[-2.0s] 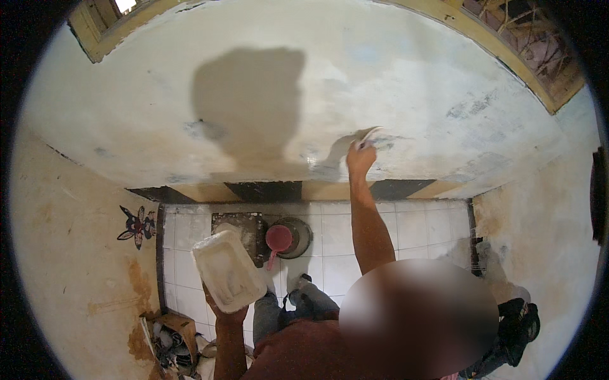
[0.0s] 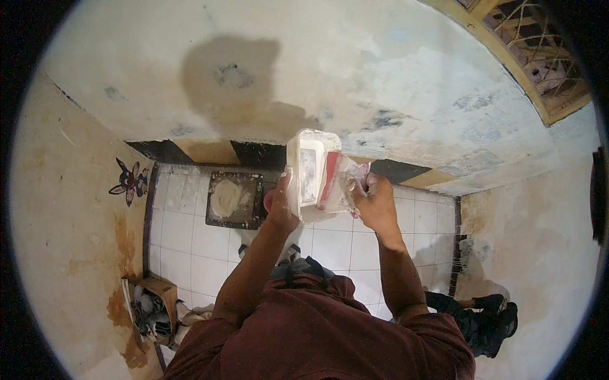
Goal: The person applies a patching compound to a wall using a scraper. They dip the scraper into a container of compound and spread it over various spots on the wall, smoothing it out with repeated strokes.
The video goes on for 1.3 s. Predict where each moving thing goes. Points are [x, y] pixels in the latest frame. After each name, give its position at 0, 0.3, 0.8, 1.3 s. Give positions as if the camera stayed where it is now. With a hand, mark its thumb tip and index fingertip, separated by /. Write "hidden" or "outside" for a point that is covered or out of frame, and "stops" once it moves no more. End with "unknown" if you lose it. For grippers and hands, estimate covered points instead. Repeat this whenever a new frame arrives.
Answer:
white plastic compound tray: [310, 175] [314, 180] [322, 178] [292, 176]
red plastic scraper: [343, 183] [342, 184] [347, 183] [381, 150]
left hand: [287, 168]/[311, 162] [292, 175]/[311, 169] [308, 173]/[322, 169] [267, 176]/[281, 168]
right hand: [355, 183]/[357, 189] [353, 183]/[360, 188] [361, 186]/[360, 183] [381, 158]/[382, 154]

